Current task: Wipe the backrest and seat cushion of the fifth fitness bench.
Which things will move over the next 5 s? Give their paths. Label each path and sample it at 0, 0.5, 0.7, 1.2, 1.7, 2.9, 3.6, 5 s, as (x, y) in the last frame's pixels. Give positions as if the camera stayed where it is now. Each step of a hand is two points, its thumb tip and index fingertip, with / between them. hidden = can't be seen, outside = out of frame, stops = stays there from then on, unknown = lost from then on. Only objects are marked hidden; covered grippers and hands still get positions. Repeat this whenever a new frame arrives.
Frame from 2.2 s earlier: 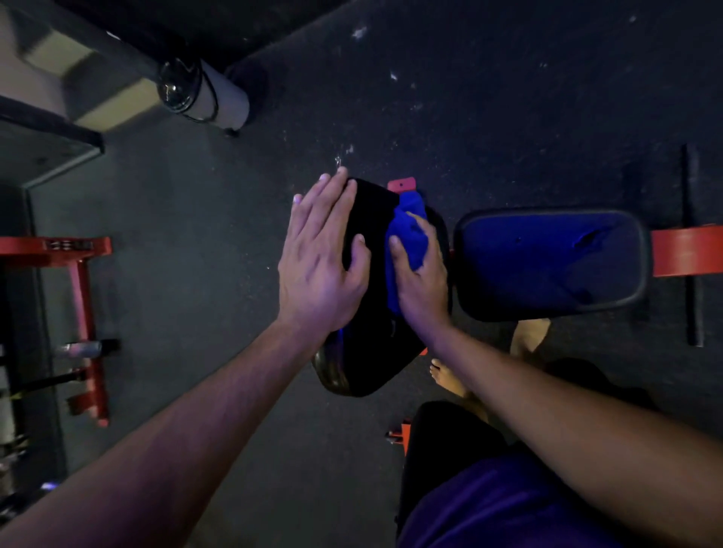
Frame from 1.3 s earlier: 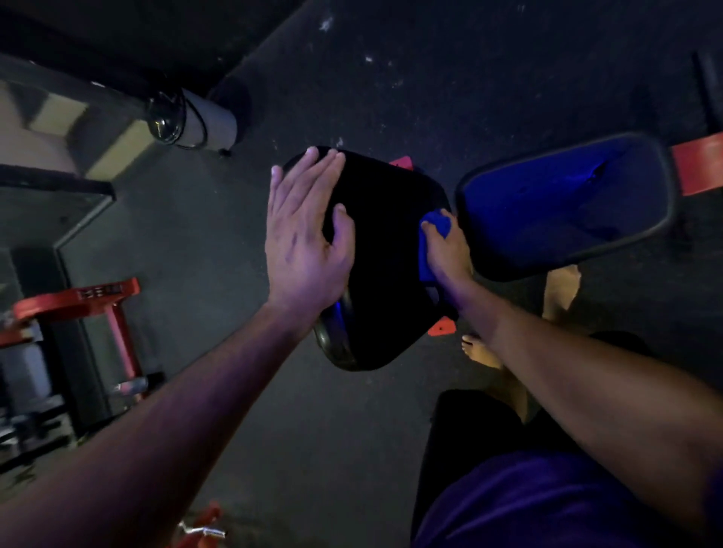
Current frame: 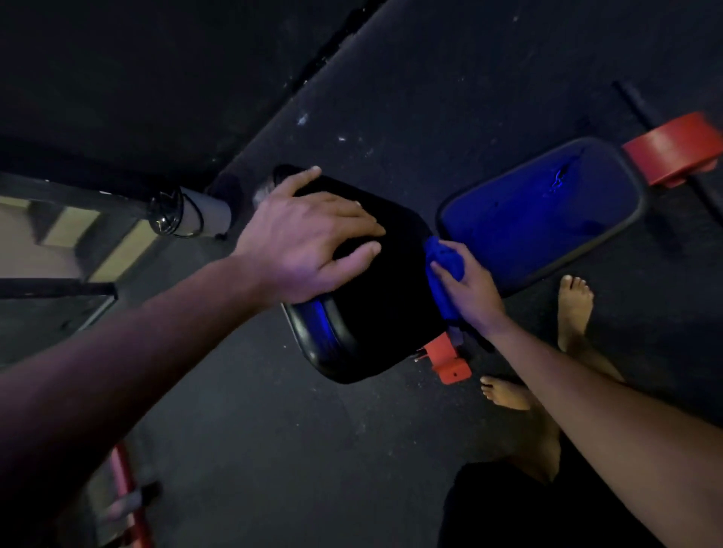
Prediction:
blue towel: (445, 275) (423, 224) (428, 223) (420, 210) (434, 228) (463, 281) outside outside
left hand: (374, 240)/(378, 227) (372, 246)/(384, 229) (370, 244)/(382, 228) (370, 241)/(381, 230) (375, 241)/(385, 228) (370, 236)/(385, 223) (439, 262)/(405, 222) (584, 300)/(574, 302)
right hand: (433, 267)/(438, 249) (413, 213)/(418, 207) (416, 212)/(421, 210) (410, 202)/(417, 201) (430, 220)/(437, 212) (453, 278)/(460, 281) (720, 253)/(710, 246) outside

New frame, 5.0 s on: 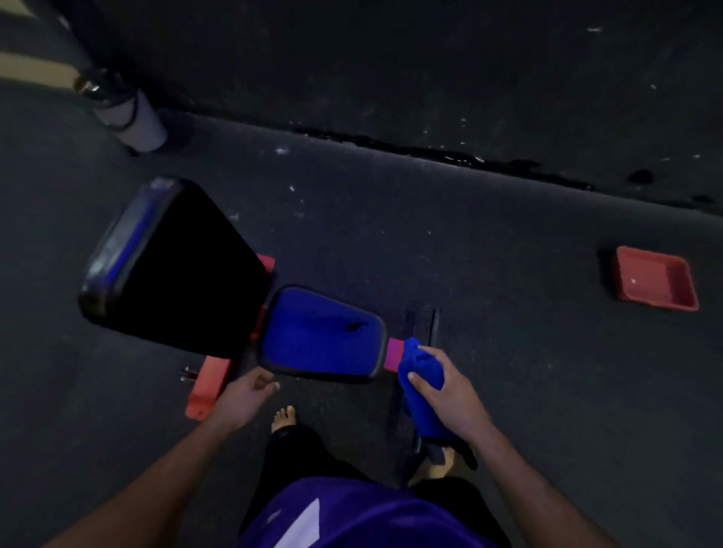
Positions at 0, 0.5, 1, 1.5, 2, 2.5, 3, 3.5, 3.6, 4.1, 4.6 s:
blue towel: (424, 386) (479, 357) (389, 287) (333, 292) (353, 297) (307, 283) (369, 305) (300, 280) (319, 280) (385, 343) (386, 322)
left hand: (275, 388)/(272, 386) (350, 398)/(318, 388) (309, 320)/(282, 322) (311, 315)/(284, 317) stops
right hand: (409, 374)/(418, 350) (460, 353)/(450, 329) (383, 290)/(368, 273) (320, 292)/(311, 286) (347, 302)/(337, 292) (297, 288)/(290, 282) (362, 310)/(353, 300) (295, 285)/(288, 279) (311, 282)/(303, 273) (379, 361)/(387, 337) (382, 320)/(391, 306)

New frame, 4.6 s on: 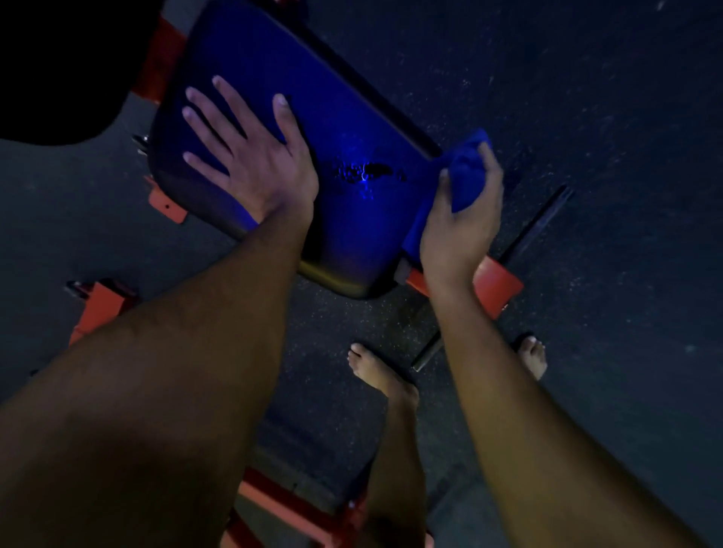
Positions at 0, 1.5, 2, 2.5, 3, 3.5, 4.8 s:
blue towel: (452, 192) (470, 86) (214, 23) (220, 20) (222, 18) (205, 10) (197, 86)
left hand: (275, 105)/(214, 90) (267, 99)/(211, 87) (267, 104)/(211, 90) (264, 107)/(208, 91) (309, 188)/(265, 215) (308, 196)/(260, 221) (308, 196)/(260, 220)
right hand: (444, 184)/(486, 155) (434, 74)/(468, 14) (195, 34)/outside (195, 36)/outside (195, 33)/(187, 1) (215, 18)/(154, 28) (213, 78)/(147, 91)

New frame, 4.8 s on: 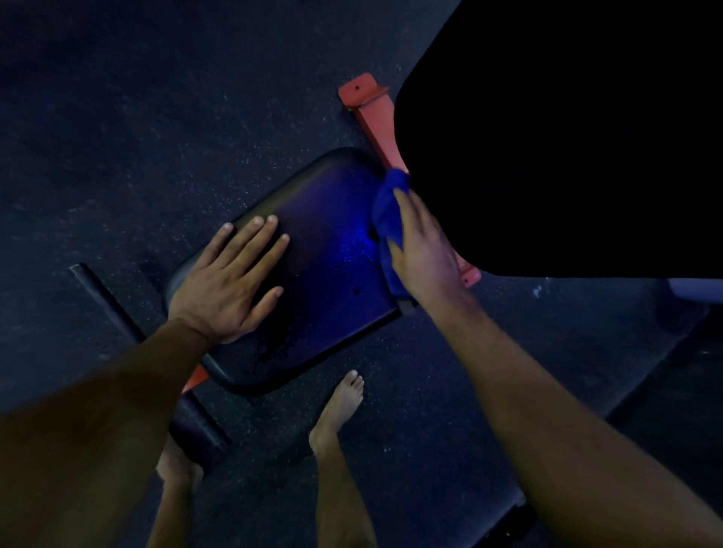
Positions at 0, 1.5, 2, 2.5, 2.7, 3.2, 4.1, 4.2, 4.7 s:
blue towel: (392, 229) (331, 138) (205, 242) (330, 157) (294, 181) (270, 200) (370, 211) (383, 245) (340, 184)
left hand: (277, 282)/(275, 229) (265, 282)/(243, 245) (266, 318)/(240, 293) (276, 323)/(240, 297) (279, 323)/(241, 297) (282, 323)/(243, 296) (252, 301)/(221, 257) stops
right hand: (392, 244)/(404, 192) (328, 152)/(318, 117) (177, 268)/(177, 249) (293, 164)/(309, 138) (250, 192)/(265, 176) (238, 213)/(241, 186) (354, 251)/(352, 204) (362, 292)/(351, 245) (328, 229)/(324, 179)

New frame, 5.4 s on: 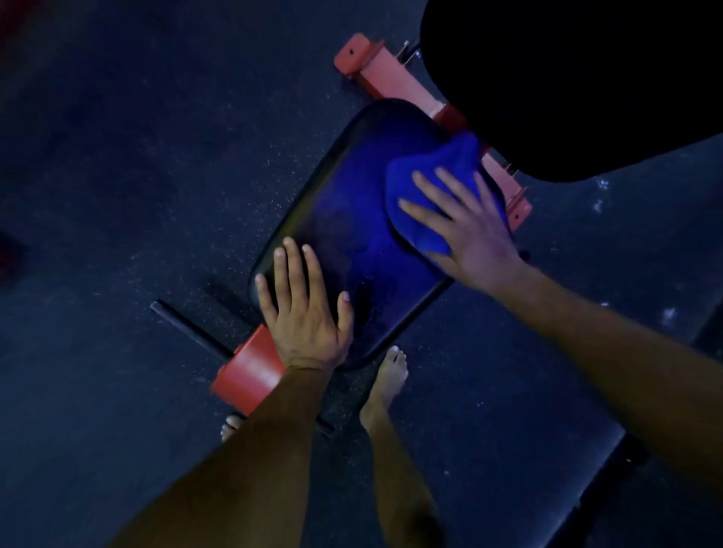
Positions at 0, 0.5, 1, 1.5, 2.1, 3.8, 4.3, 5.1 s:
blue towel: (441, 198) (449, 211) (432, 261) (447, 239) (430, 248) (279, 297) (327, 357) (476, 546)
left hand: (336, 288)/(299, 248) (332, 280)/(304, 242) (398, 170)/(425, 135) (397, 171)/(423, 137) (397, 168)/(422, 135) (407, 158)/(442, 148) unknown
right hand: (427, 247)/(408, 200) (451, 241)/(448, 191) (386, 281)/(405, 239) (408, 257)/(425, 215) (399, 264)/(412, 220) (285, 322)/(251, 278) unknown

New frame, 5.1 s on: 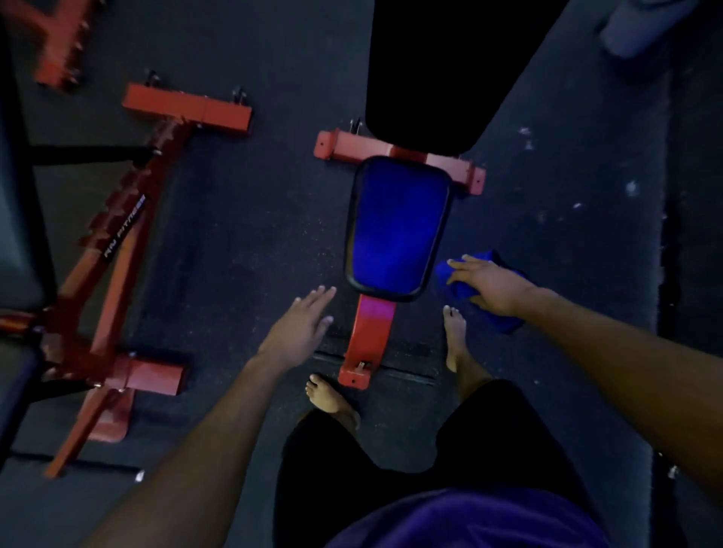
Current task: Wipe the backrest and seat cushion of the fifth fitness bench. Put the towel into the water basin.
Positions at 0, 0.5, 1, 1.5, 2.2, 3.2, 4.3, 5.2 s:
blue towel: (488, 290) (466, 383) (700, 483) outside outside outside hidden outside
left hand: (332, 318)/(334, 286) (396, 374)/(398, 279) (640, 433)/(667, 419) (719, 521)/outside outside outside unknown
right hand: (470, 297)/(447, 281) (463, 377)/(438, 343) outside outside outside unknown

